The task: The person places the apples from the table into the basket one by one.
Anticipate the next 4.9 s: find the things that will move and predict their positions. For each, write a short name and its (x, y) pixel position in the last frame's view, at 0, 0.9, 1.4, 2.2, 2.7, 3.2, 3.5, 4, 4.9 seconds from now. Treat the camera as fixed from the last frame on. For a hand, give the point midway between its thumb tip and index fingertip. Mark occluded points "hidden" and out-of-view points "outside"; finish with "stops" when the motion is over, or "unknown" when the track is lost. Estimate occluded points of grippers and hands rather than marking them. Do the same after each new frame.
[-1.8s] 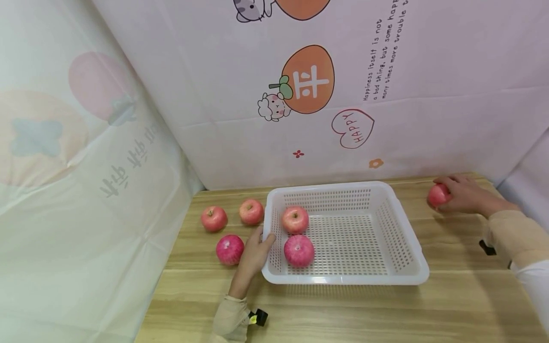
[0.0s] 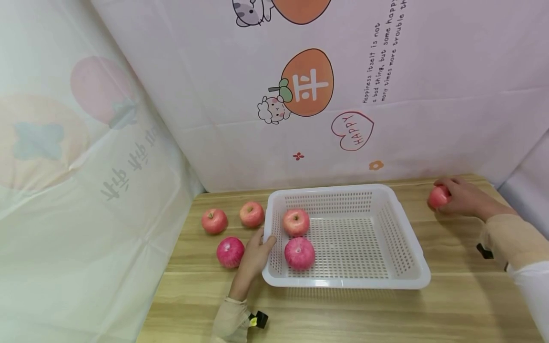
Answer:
light red apple: (440, 197) (440, 195) (439, 193) (433, 190) (428, 189) (423, 187) (421, 188) (417, 188) (403, 189)
right hand: (444, 197) (444, 194) (440, 192) (433, 190) (428, 189) (423, 188) (421, 189) (417, 190) (402, 191)

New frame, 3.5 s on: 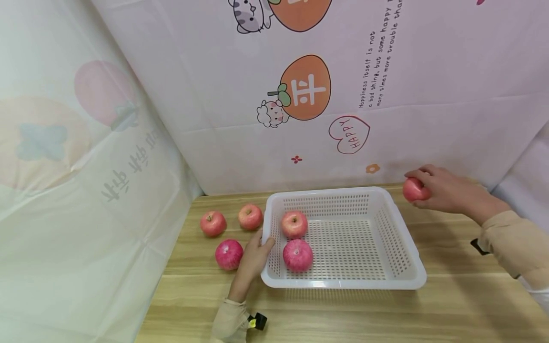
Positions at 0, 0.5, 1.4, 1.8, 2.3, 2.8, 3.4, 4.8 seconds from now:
light red apple: (416, 190) (412, 190) (399, 191) (392, 192) (383, 194) (373, 195) (358, 198) (340, 206)
right hand: (416, 191) (412, 192) (397, 193) (392, 194) (383, 196) (371, 198) (357, 200) (339, 209)

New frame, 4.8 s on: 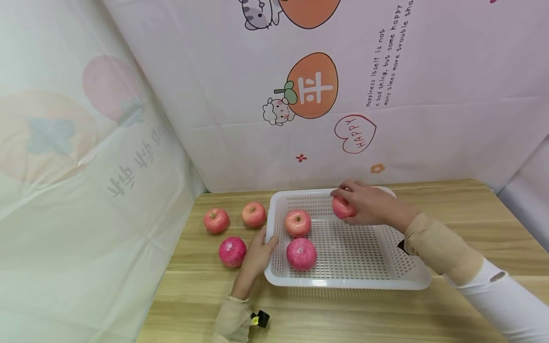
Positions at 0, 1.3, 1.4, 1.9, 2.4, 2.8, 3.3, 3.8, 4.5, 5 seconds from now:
light red apple: (345, 206) (334, 217) (333, 218) (331, 221) stops
right hand: (344, 209) (333, 221) (332, 221) (329, 224) (330, 226) (329, 227) (328, 228) (328, 227) (330, 226) (336, 219)

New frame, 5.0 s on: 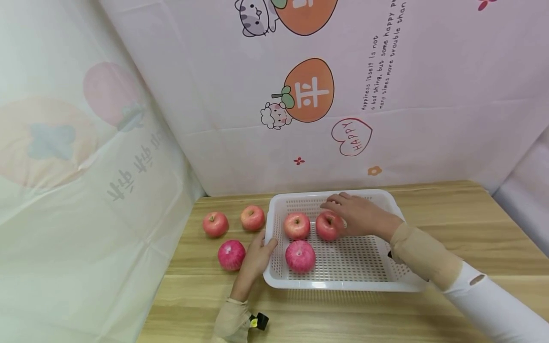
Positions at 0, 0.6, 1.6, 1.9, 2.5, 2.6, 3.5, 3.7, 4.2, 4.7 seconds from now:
right hand: (334, 221) (354, 213) (384, 212) (388, 215) (395, 218) (395, 218) (400, 216) stops

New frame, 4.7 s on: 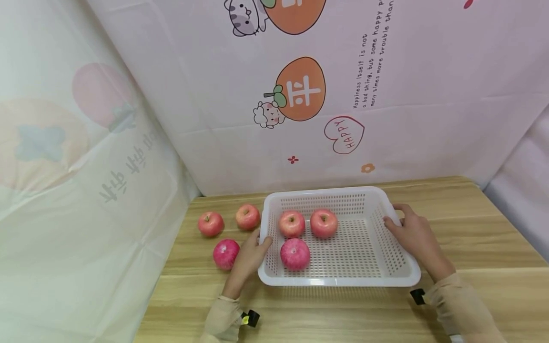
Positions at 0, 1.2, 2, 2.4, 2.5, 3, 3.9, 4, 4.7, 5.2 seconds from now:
left hand: (275, 234) (244, 237) (239, 244) (241, 249) (241, 251) (241, 251) (241, 251) (240, 251) (239, 249) (241, 246)

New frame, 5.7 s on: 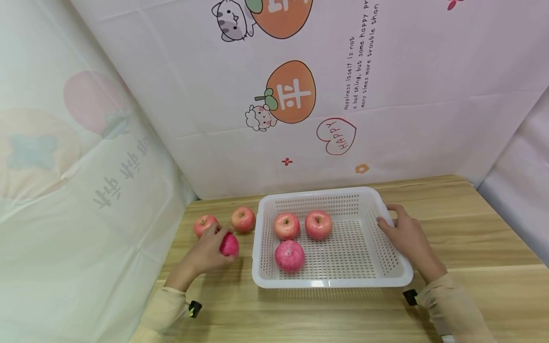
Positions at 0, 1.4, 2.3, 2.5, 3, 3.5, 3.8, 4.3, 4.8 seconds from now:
dark pink round fruit: (226, 245) (233, 235) (248, 225) (250, 225) (258, 225) (267, 226) (272, 227) (280, 227) (288, 227)
left hand: (239, 246) (246, 235) (261, 225) (263, 225) (271, 226) (282, 228) (286, 229) (294, 228) (301, 229)

